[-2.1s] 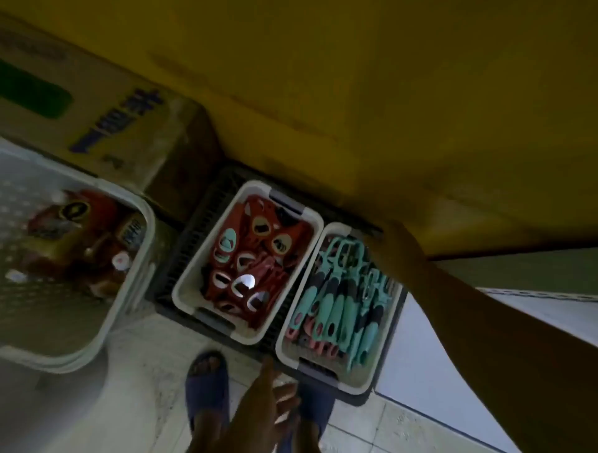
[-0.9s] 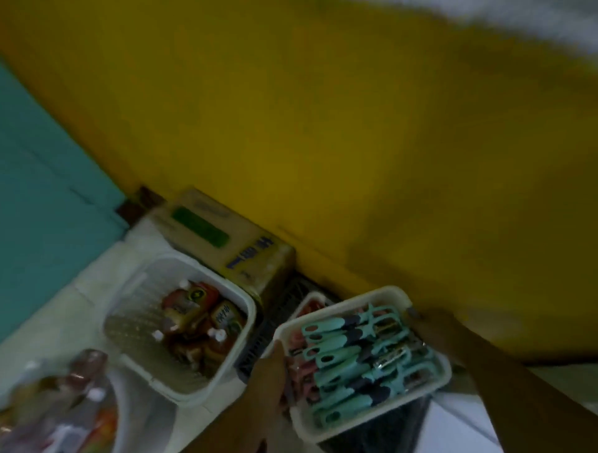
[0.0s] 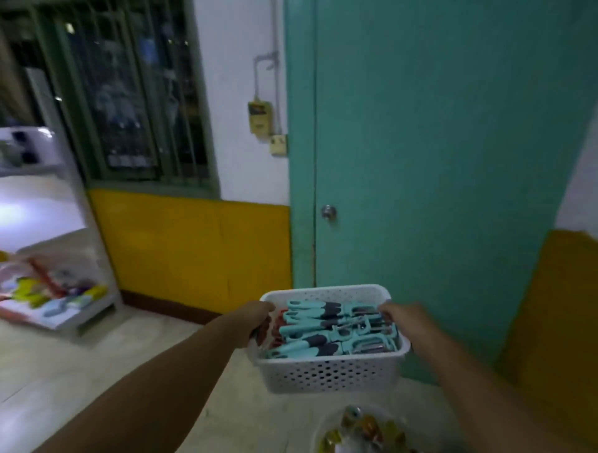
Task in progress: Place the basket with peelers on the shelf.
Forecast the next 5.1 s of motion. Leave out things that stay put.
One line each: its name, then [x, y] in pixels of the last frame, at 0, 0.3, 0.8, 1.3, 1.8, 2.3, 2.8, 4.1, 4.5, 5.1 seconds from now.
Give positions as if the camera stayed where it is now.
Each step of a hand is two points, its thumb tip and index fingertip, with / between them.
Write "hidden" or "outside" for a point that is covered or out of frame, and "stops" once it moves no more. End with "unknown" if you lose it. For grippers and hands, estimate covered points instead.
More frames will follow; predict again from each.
white basket of teal peelers: [330, 339] [215, 304] [114, 279] outside outside outside outside outside outside outside
left hand: [269, 307]/[272, 323] [155, 289]/[162, 300] [48, 277]/[56, 282] outside outside outside outside outside outside outside
right hand: [379, 318]/[378, 327] [254, 273]/[255, 284] [146, 246]/[150, 259] outside/[5, 264] outside outside outside outside outside outside

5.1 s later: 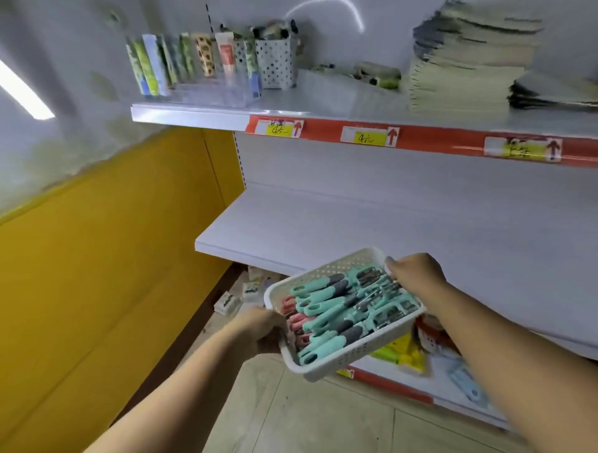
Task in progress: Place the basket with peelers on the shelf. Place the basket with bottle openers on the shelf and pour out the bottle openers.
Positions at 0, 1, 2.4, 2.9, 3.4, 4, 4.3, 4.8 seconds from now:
white basket of teal peelers: [345, 313] [247, 210] hidden hidden hidden hidden hidden hidden
left hand: [287, 329]/[288, 323] [228, 223]/[233, 228] unknown
right hand: [390, 259]/[401, 281] [277, 214]/[277, 211] unknown

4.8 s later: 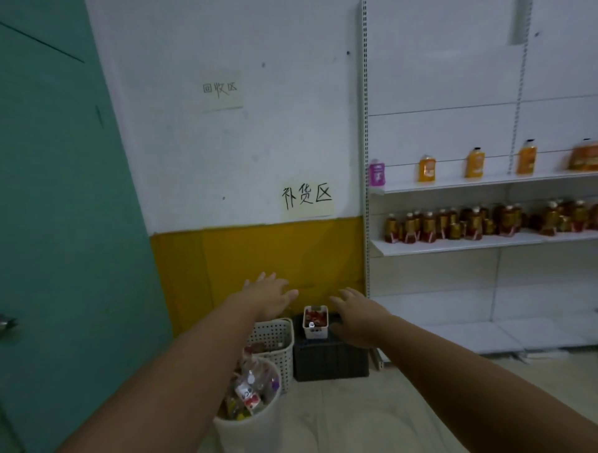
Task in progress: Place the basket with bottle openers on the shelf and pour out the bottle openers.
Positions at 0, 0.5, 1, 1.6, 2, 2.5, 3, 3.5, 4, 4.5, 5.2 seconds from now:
white perforated bottle opener basket: [316, 321] [316, 321] [316, 321] [316, 321] [316, 321] [316, 321] [315, 322] [316, 314] [290, 276] [248, 265] [251, 450]
pile of red, green and black bottle openers: [316, 319] [316, 319] [316, 319] [316, 319] [316, 319] [316, 319] [315, 321] [316, 314] [290, 276] [245, 265] outside
left hand: [297, 289]/[288, 278] [298, 237]/[292, 231] [312, 224]/[309, 220] [301, 232]/[298, 232] [300, 263]/[301, 261] [309, 317]/[311, 321] [307, 327]/[315, 329] [302, 319]/[310, 323] [271, 286]/[279, 283] [237, 272]/[245, 268] outside/[334, 435]
right hand: [329, 323]/[327, 293] [316, 265]/[316, 251] [323, 243]/[323, 233] [320, 249]/[318, 243] [322, 265]/[320, 263] [325, 304]/[324, 305] [314, 309]/[314, 308] [313, 301]/[317, 302] [286, 265]/[291, 265] [228, 249]/[240, 254] [170, 424]/[181, 438]

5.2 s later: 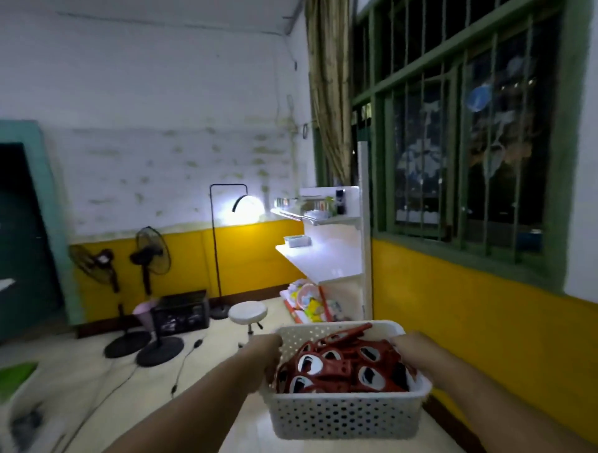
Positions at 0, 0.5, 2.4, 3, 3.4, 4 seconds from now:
white perforated bottle opener basket: [346, 380] [273, 319] [260, 248] [281, 242] [291, 250] [304, 256]
pile of red, green and black bottle openers: [343, 366] [270, 311] [261, 248] [281, 243] [292, 250] [306, 255]
left hand: [280, 340]/[285, 352] [228, 303]/[232, 309] [249, 243]/[249, 246] [273, 238]/[273, 238] [290, 247]/[288, 246] [303, 247]/[302, 251]
right hand: [387, 342]/[386, 356] [295, 291]/[300, 300] [272, 242]/[273, 242] [294, 240]/[292, 241] [302, 248]/[296, 250] [315, 256]/[312, 258]

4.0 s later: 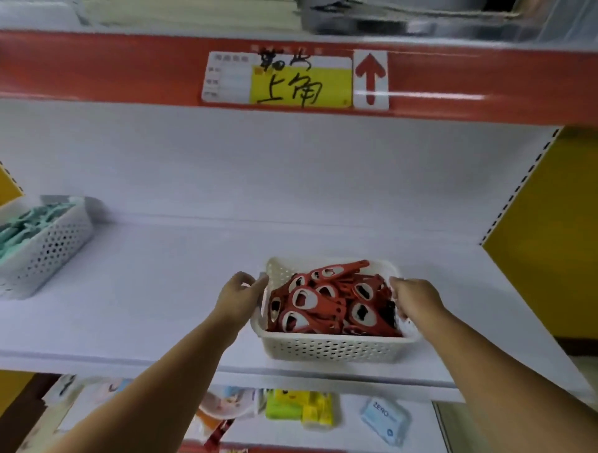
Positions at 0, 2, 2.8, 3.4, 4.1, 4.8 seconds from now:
white perforated bottle opener basket: [335, 310] [328, 312] [329, 284] [323, 252] [326, 250] [338, 248]
pile of red, green and black bottle openers: [332, 302] [326, 291] hidden hidden hidden hidden
left hand: [268, 270]/[262, 288] [261, 305]/[275, 297] [255, 273]/[275, 281] [258, 252]/[268, 268] [266, 266]/[279, 250] [303, 295]/[290, 245]
right hand: [390, 282]/[394, 300] [387, 301]/[386, 306] [364, 291]/[366, 272] [362, 218]/[366, 240] [356, 271]/[360, 257] [373, 248]/[374, 251]

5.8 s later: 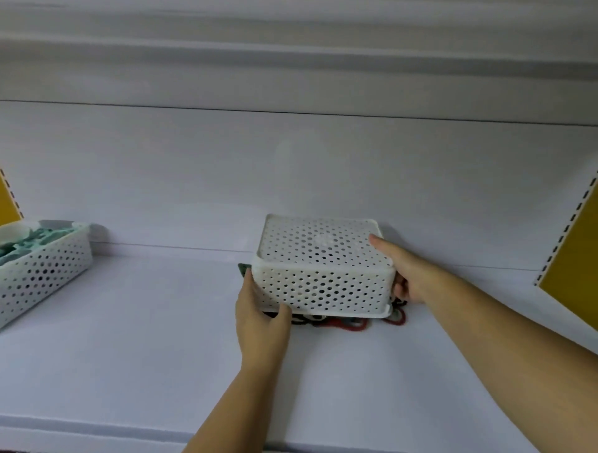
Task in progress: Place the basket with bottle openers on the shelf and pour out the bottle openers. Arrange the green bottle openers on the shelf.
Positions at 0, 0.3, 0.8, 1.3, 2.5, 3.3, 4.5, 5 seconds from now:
white perforated bottle opener basket: [323, 266] [370, 271] [402, 287] [410, 289] [455, 254] [327, 234] [112, 272] [112, 272]
pile of red, green and black bottle openers: [336, 320] [312, 315] [315, 311] [326, 314] [354, 319] [360, 323] stops
left hand: [286, 305]/[268, 263] [334, 318]/[290, 268] [355, 341]/[325, 281] [356, 339]/[334, 282] [398, 373]/[395, 320] [263, 274]/[247, 252] [107, 305]/[132, 271] [356, 372]/[370, 377]
right hand: [365, 238]/[373, 262] [415, 247]/[424, 273] [457, 269]/[462, 295] [471, 275]/[473, 297] [544, 284]/[504, 289] [409, 251]/[384, 258] [235, 324]/[236, 312] [454, 333]/[457, 329]

